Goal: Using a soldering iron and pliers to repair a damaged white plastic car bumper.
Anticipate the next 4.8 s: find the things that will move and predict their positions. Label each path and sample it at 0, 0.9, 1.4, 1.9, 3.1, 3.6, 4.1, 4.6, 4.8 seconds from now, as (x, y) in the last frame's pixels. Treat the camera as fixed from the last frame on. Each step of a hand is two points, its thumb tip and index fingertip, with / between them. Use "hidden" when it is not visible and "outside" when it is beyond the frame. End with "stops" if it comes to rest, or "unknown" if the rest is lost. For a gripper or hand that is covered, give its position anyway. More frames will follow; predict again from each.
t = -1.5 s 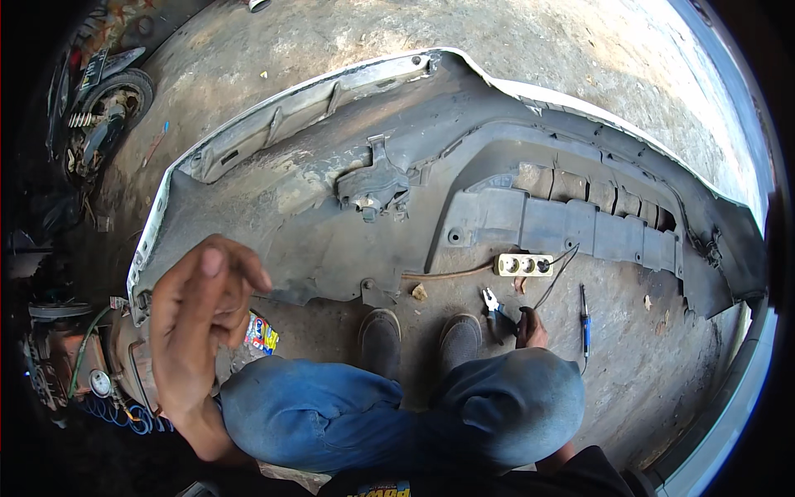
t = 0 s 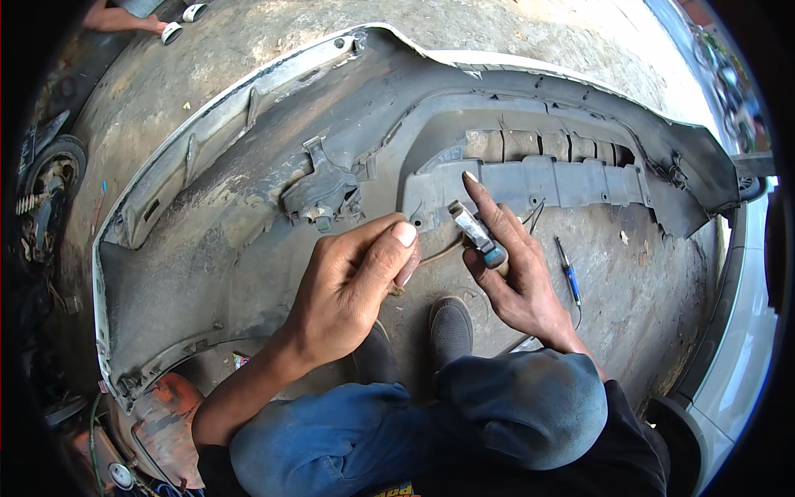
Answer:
pliers with teal handles: (478, 236) (455, 260) (454, 269) (441, 266) (445, 285) (482, 302) stops
blue soldering iron: (569, 273) (569, 273) (569, 273) (569, 273) (569, 273) (569, 273) (571, 272) (648, 195) (636, 136)
left hand: (402, 228)/(397, 282) (435, 257)/(436, 294) (434, 276)/(434, 292) (405, 246)/(431, 242) (376, 247)/(379, 247) (419, 265)/(420, 267) (443, 260)/(442, 256) (189, 303)/(196, 255) (89, 147)/(109, 122)
right hand: (476, 261)/(473, 182) (449, 295)/(434, 217) (443, 288)/(447, 263) (441, 282)/(452, 270) (447, 304)/(455, 286) (539, 290)/(532, 291) (579, 285)/(573, 287) (659, 224)/(647, 221) (664, 174)/(645, 170)

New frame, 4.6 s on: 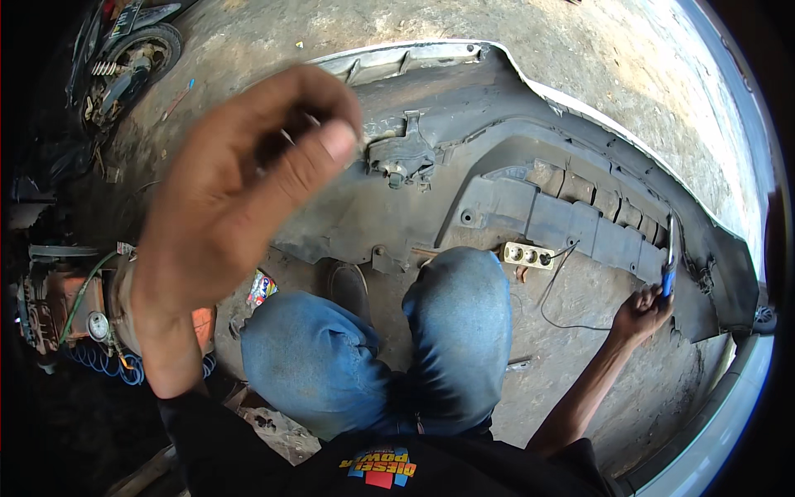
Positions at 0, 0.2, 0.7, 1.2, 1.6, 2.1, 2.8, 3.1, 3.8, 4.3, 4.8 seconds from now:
blue soldering iron: (670, 267) (669, 203) (662, 117) (582, 112) (583, 115) (588, 142) (580, 144) (582, 154) (588, 163) stops
left hand: (356, 142)/(356, 128) (307, 31)/(309, 24) (442, 33)/(432, 36) (448, 45)/(437, 47) (449, 45)/(444, 38) (440, 52)/(454, 45) (440, 51)/(455, 45) (444, 53)/(460, 46) (426, 35)/(437, 31) (442, 39)/(442, 39) (439, 54)/(451, 37)
right hand: (672, 299)/(662, 292) (684, 245)/(669, 235) (688, 171)/(666, 166) (630, 154)/(607, 151) (632, 149)/(608, 144) (624, 177)/(603, 164) (615, 181)/(594, 178) (615, 192)/(596, 188) (619, 200)/(601, 198) (612, 198)/(600, 194) (612, 201)/(598, 198)

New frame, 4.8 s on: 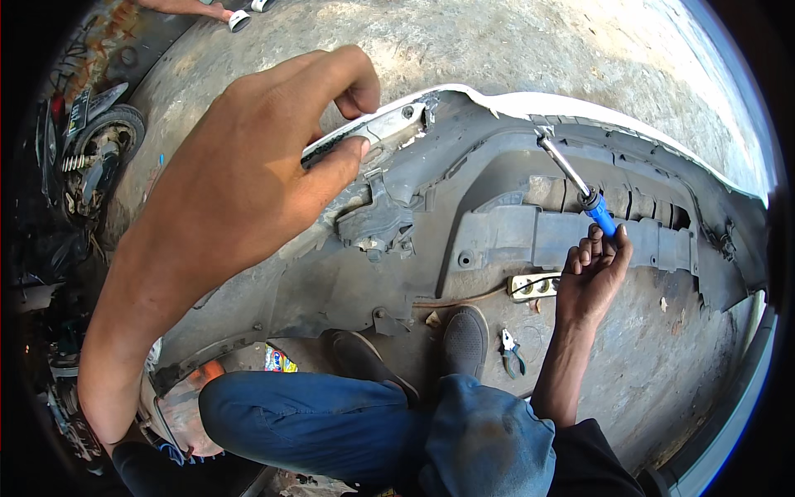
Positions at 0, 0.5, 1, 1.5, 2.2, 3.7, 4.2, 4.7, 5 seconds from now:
blue soldering iron: (589, 198) (589, 198) (587, 197) (585, 199) hidden (584, 302) (585, 332) (587, 340) (582, 332)
left hand: (357, 138)/(368, 105) (353, 136)/(369, 119) (324, 150)/(370, 114) (355, 129)/(373, 111) (306, 160)/(369, 144) (340, 145)/(360, 131) (340, 144)/(356, 123) (254, 224)/(279, 215) (352, 380)/(349, 347)

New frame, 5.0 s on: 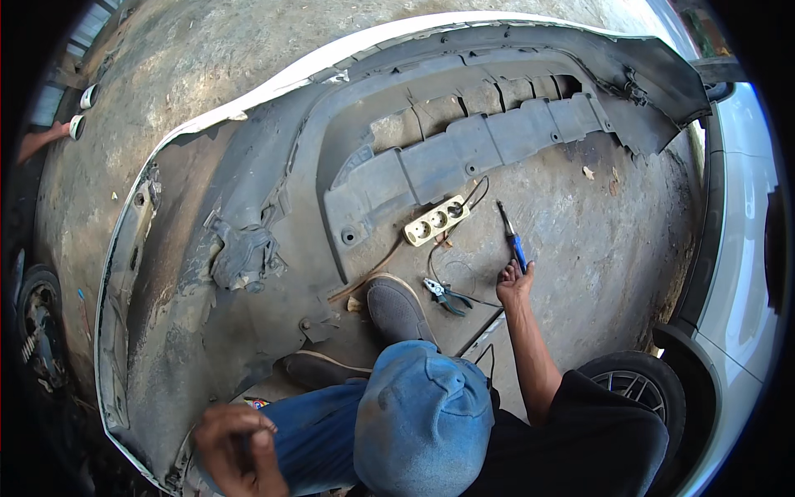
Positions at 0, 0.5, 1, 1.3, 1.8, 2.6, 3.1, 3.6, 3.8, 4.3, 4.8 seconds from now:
blue soldering iron: (513, 239) (510, 247) (510, 247) (510, 247) (510, 247) (510, 247) (510, 247) (510, 247) (510, 247) (514, 240) (552, 105)
small piece of thin metal wire: hidden (330, 323) (330, 315) (321, 315) (309, 314) (309, 319) (299, 314) (294, 315) (291, 317) (283, 320) (201, 338)
left hand: (257, 428)/(234, 405) (325, 324)/(288, 306) (324, 329)/(311, 320) (317, 325)/(305, 320) (311, 326)/(302, 325) (301, 331)/(295, 324) (298, 321)/(284, 314) (290, 326)/(286, 313) (271, 329)/(269, 319) (272, 328)/(276, 316) (197, 349)/(204, 337)
right hand: (530, 262)/(516, 263) (350, 323)/(337, 305) (347, 312)/(334, 297) (338, 316)/(327, 300) (325, 315)/(313, 301) (325, 323)/(319, 309) (316, 315)/(313, 308) (321, 315)/(319, 301) (463, 238)/(456, 238) (528, 248)/(515, 249) (619, 124)/(565, 108)

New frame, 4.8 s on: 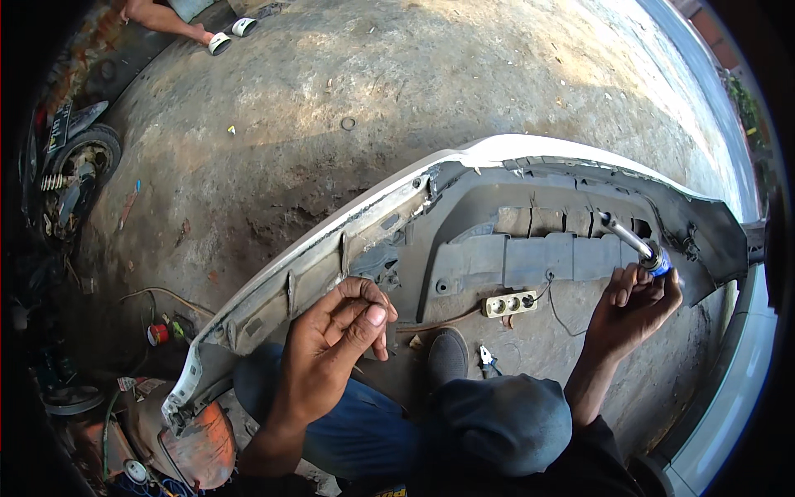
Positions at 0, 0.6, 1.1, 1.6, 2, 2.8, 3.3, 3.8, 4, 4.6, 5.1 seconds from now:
blue soldering iron: (646, 253) (574, 218) (565, 216) (566, 219) (563, 219) (632, 235) (575, 363) (580, 354) (588, 338) stops
small piece of thin metal wire: (388, 308) hidden hidden hidden hidden hidden hidden (433, 315) (427, 321) (422, 183) (415, 186)
left hand: (381, 315)/(386, 308) (400, 338)/(394, 332) (401, 339)/(397, 328) (403, 339)/(396, 335) (397, 334)/(387, 331) (395, 342)/(387, 329) (413, 348)/(415, 329) (418, 324)/(420, 310) (412, 329)/(412, 314) (357, 325)/(356, 279) (263, 315)/(315, 277)
right hand: (678, 277)/(656, 260) (632, 206)/(610, 193) (630, 202)/(607, 186) (627, 204)/(603, 195) (627, 206)/(604, 193) (661, 251)/(640, 240) (572, 379)/(569, 368) (499, 320)/(505, 295) (439, 332)/(439, 307) (434, 200)/(449, 176) (433, 196)/(434, 181)

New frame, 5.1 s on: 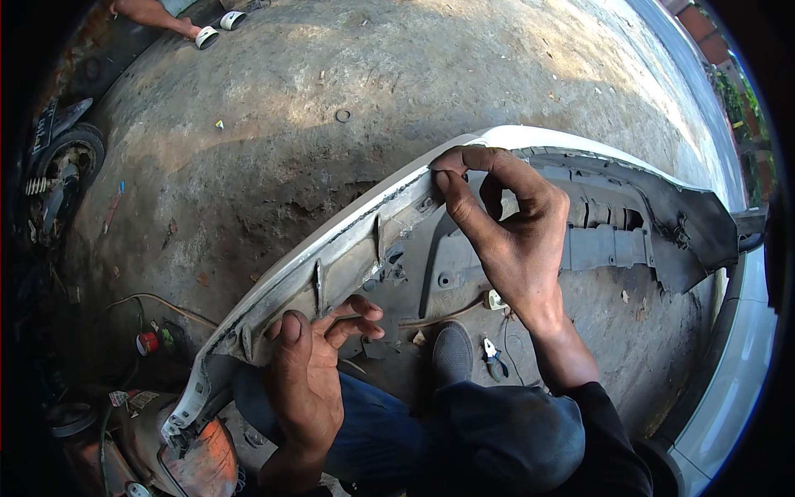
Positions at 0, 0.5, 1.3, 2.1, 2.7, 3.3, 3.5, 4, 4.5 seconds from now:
small piece of thin metal wire: (435, 170) (433, 168) (436, 175) hidden hidden (417, 162) (417, 163) (412, 164) hidden
left hand: (276, 317)/(326, 272) (283, 319)/(324, 271) (286, 324)/(321, 274) (313, 341)/(331, 292) (343, 157)/(322, 158) (414, 161)/(396, 163) (418, 166)/(402, 165) (410, 171)/(399, 171) (401, 162)/(391, 165)
right hand: (455, 181)/(455, 165) (455, 180)/(451, 162) (463, 182)/(455, 167) (459, 170)/(459, 142) (443, 173)/(433, 155) (438, 171)/(426, 152) (434, 175)/(424, 153) (431, 175)/(430, 160) (568, 283)/(558, 278)

